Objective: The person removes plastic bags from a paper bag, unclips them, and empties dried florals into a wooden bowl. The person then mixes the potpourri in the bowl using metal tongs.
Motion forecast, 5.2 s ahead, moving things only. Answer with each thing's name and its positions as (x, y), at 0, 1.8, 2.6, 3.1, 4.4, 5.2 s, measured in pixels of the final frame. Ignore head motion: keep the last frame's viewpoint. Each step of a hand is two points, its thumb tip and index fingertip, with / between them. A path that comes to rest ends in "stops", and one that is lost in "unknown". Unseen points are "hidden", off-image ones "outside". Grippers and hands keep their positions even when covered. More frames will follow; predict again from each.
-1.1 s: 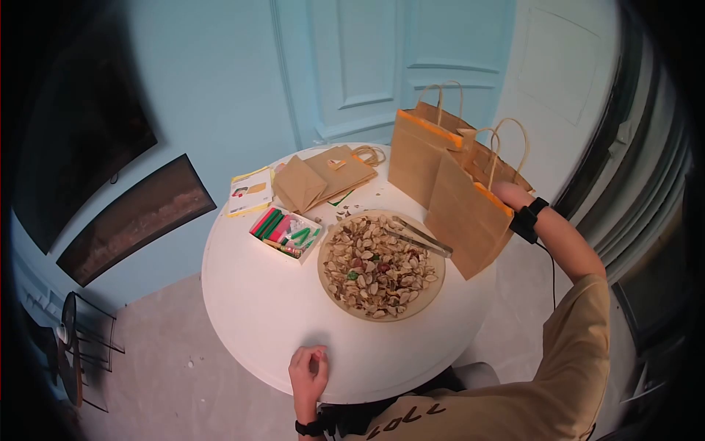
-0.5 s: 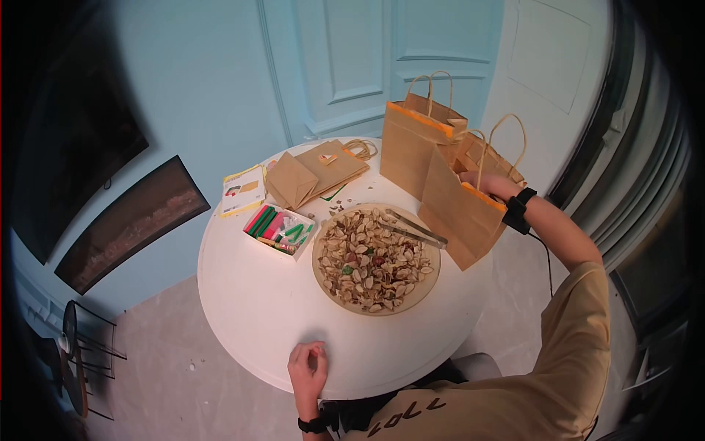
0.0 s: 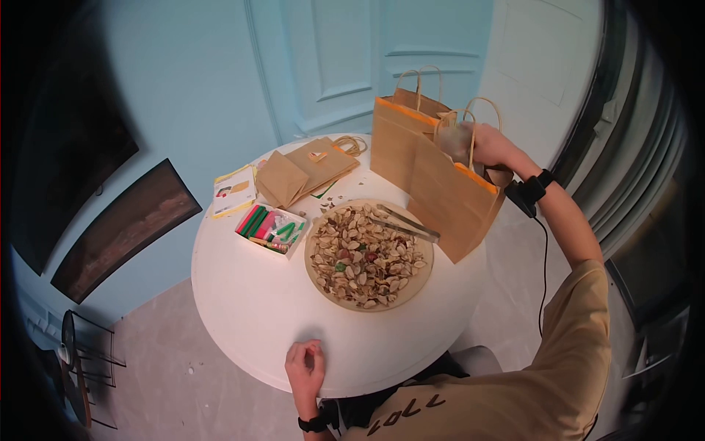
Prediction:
zip bag with orange dots: hidden hidden (479, 96) (473, 160) (380, 351) (342, 351)
clear zip bag with yellow-green seal: hidden hidden (469, 93) (446, 160) (377, 323) (336, 328)
pink-red sealing clip: hidden hidden hidden (394, 121) (332, 343) (281, 342)
pink sealing clip: hidden hidden hidden hidden (340, 324) (291, 323)
orange dried florals: hidden hidden (462, 91) (430, 167) (374, 373) hidden
right hand: (461, 153)/(459, 128) (457, 208)/(448, 203) (494, 85)/(490, 63) (486, 159)/(493, 108) (407, 335)/(370, 285) (395, 344)/(354, 297)

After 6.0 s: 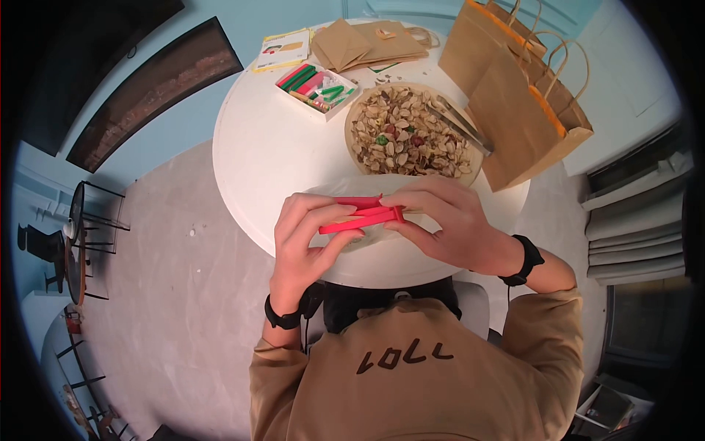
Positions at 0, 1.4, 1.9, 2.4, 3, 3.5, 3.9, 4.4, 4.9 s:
zip bag with orange dots: (369, 243) (368, 245) (369, 243) (372, 237) (381, 229) (404, 219) (410, 242) (403, 253) (404, 244)
clear zip bag with yellow-green seal: (369, 187) (367, 180) (367, 178) (370, 177) (385, 168) (420, 158) (436, 171) (436, 184) (427, 190)
pink-red sealing clip: (359, 222) (355, 221) (351, 221) (291, 170) (299, 72) stops
pink sealing clip: (357, 202) (345, 202) (358, 205) (354, 203) (365, 214) (385, 193) (388, 205) (390, 208) (375, 193)
green dried florals: hidden (352, 254) (353, 256) (358, 248) hidden hidden hidden hidden (400, 257)
left hand: (357, 230)/(346, 208) (347, 223)/(351, 215) (347, 216)/(344, 210) (298, 180)/(283, 164) (298, 82)/(292, 72) (352, 99)/(352, 85) (389, 212)/(399, 196) (384, 207)/(391, 200) (374, 195)/(387, 184)
right hand: (391, 224)/(388, 201) (387, 222)/(378, 200) (390, 223)/(379, 195) (401, 214)/(393, 207) (412, 221)/(404, 213) (426, 210)/(425, 202) (425, 226)/(425, 217) (425, 222)/(424, 222) (433, 210)/(426, 206)

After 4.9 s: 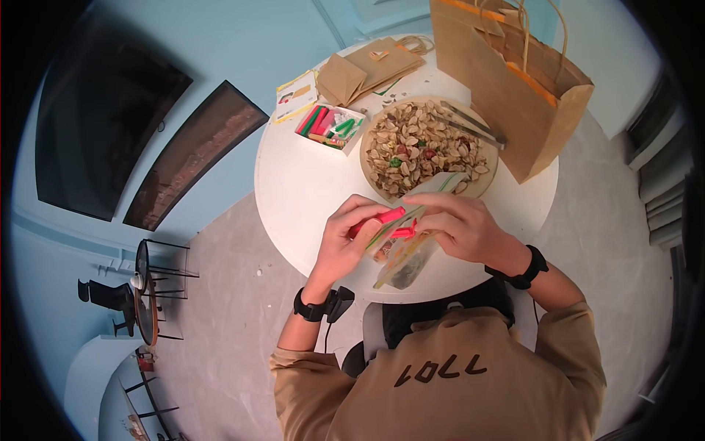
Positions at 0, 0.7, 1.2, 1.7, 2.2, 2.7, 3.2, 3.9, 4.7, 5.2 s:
zip bag with orange dots: (408, 262) (412, 238) (413, 232) (413, 229) (410, 239) (399, 236) (403, 234) (403, 231) (413, 235) (410, 223)
clear zip bag with yellow-green seal: (413, 209) (406, 189) (410, 164) (418, 165) (401, 207) (319, 212) (325, 212) (325, 199) stops
pink sealing clip: (380, 219) (301, 140) (313, 115) (318, 120) stops
green dried florals: (405, 275) (414, 245) (412, 247) (410, 248) (407, 250) (385, 254) (372, 276) hidden hidden hidden
orange dried florals: (386, 251) hidden hidden hidden (383, 244) (335, 247) (329, 247) (312, 237) stops
left hand: (377, 222)/(388, 209) (284, 132)/(301, 129) (313, 118)/(307, 117) (337, 117)/(319, 104) (367, 244)/(366, 240) (271, 220)/(275, 215) (287, 199)/(275, 188) (397, 230)/(390, 205) (410, 239)/(399, 218) (397, 245)/(392, 240)
right hand: (433, 225)/(421, 224) (438, 213)/(422, 204) (438, 218)/(422, 204) (436, 216)/(425, 202) (439, 214)/(423, 206) (424, 213)/(418, 203) (431, 200)/(426, 191) (412, 223)/(400, 210) (417, 225)/(410, 224) (435, 207)/(422, 194)

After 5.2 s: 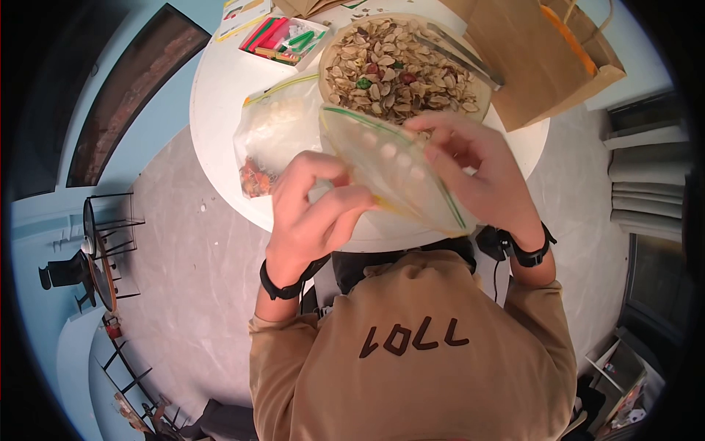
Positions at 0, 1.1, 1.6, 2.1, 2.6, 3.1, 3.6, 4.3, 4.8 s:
zip bag with orange dots: (394, 171) (390, 222) (404, 175) (391, 142) (379, 128) (344, 79) (349, 62) (340, 51) (346, 50)
green dried florals: hidden hidden (342, 175) (321, 146) (302, 121) (283, 66) (335, 65) (403, 71) (403, 71)
left hand: (373, 198)/(369, 194) (365, 217)/(352, 206) (347, 199)/(319, 155) (311, 166)/(307, 128) (305, 152)/(302, 139) (264, 64)/(263, 64) (287, 12)/(280, 10) outside outside
right hand: (430, 152)/(412, 130) (407, 320)/(412, 216) (422, 205)/(421, 193) (452, 121)/(434, 106) (436, 111)/(420, 89) (427, 73)/(416, 70) (418, 76)/(424, 58) (412, 84)/(402, 85) (423, 74)/(412, 74)

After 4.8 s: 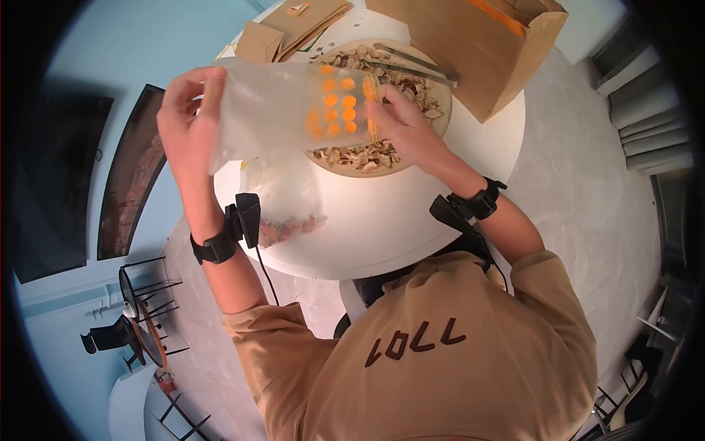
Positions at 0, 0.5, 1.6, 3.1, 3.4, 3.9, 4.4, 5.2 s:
zip bag with orange dots: (295, 108) (303, 114) (274, 116) (222, 184) stops
clear zip bag with yellow-green seal: (284, 198) (284, 198) (284, 198) (272, 198) (298, 204) (319, 227) (313, 226) (316, 232)
orange dried florals: (289, 228) (289, 228) (289, 228) (281, 238) (288, 255) (296, 275) stops
left hand: (220, 71)/(216, 75) (230, 84)/(224, 90) (187, 140)/(189, 137) (258, 218)/(241, 210) (283, 225)/(270, 214) (289, 233)/(286, 229) (280, 237)/(279, 236) (283, 238)/(278, 236)
right hand: (366, 106)/(361, 106) (375, 104)/(366, 99) (360, 146)/(346, 126) (314, 230)/(297, 208) (325, 262)/(299, 245) (344, 201)/(329, 176) (351, 206)/(343, 179) (341, 217)/(343, 205)

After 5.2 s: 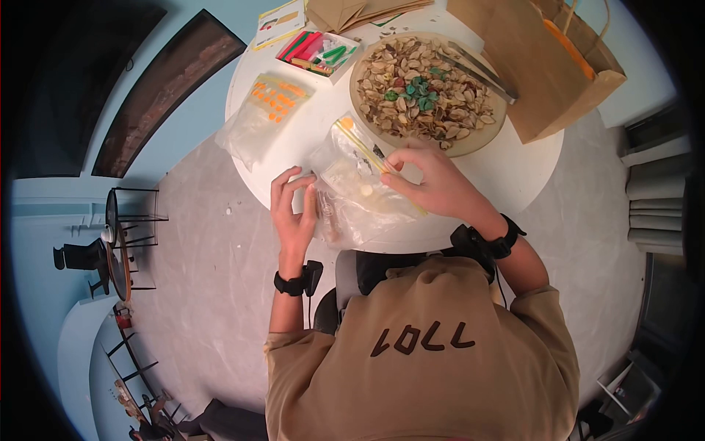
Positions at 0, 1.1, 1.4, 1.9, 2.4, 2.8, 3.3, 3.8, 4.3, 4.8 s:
clear zip bag with yellow-green seal: (358, 185) (364, 179) (358, 181) (352, 180) (353, 177) (345, 167) (353, 99) (362, 53) (413, 23) (414, 17)
orange dried florals: (327, 217) (324, 195) (324, 202) (318, 204) (324, 203) (308, 187) (304, 116) (352, 54) (440, 82) (440, 82)
left hand: (312, 187)/(308, 183) (321, 203)/(318, 203) (298, 203)/(296, 205) (279, 210)/(279, 210) (284, 202)/(293, 201) (269, 196)/(278, 192) (263, 94)/(268, 91) (311, 9)/(308, 8) outside outside
right hand: (387, 179)/(392, 168) (386, 175)/(396, 167) (388, 169)/(395, 162) (395, 167)/(397, 153) (396, 180)/(383, 135) (401, 179)/(385, 128) (423, 125)/(410, 103) (452, 119)/(435, 109) (452, 132)/(436, 118) (455, 142)/(439, 124)

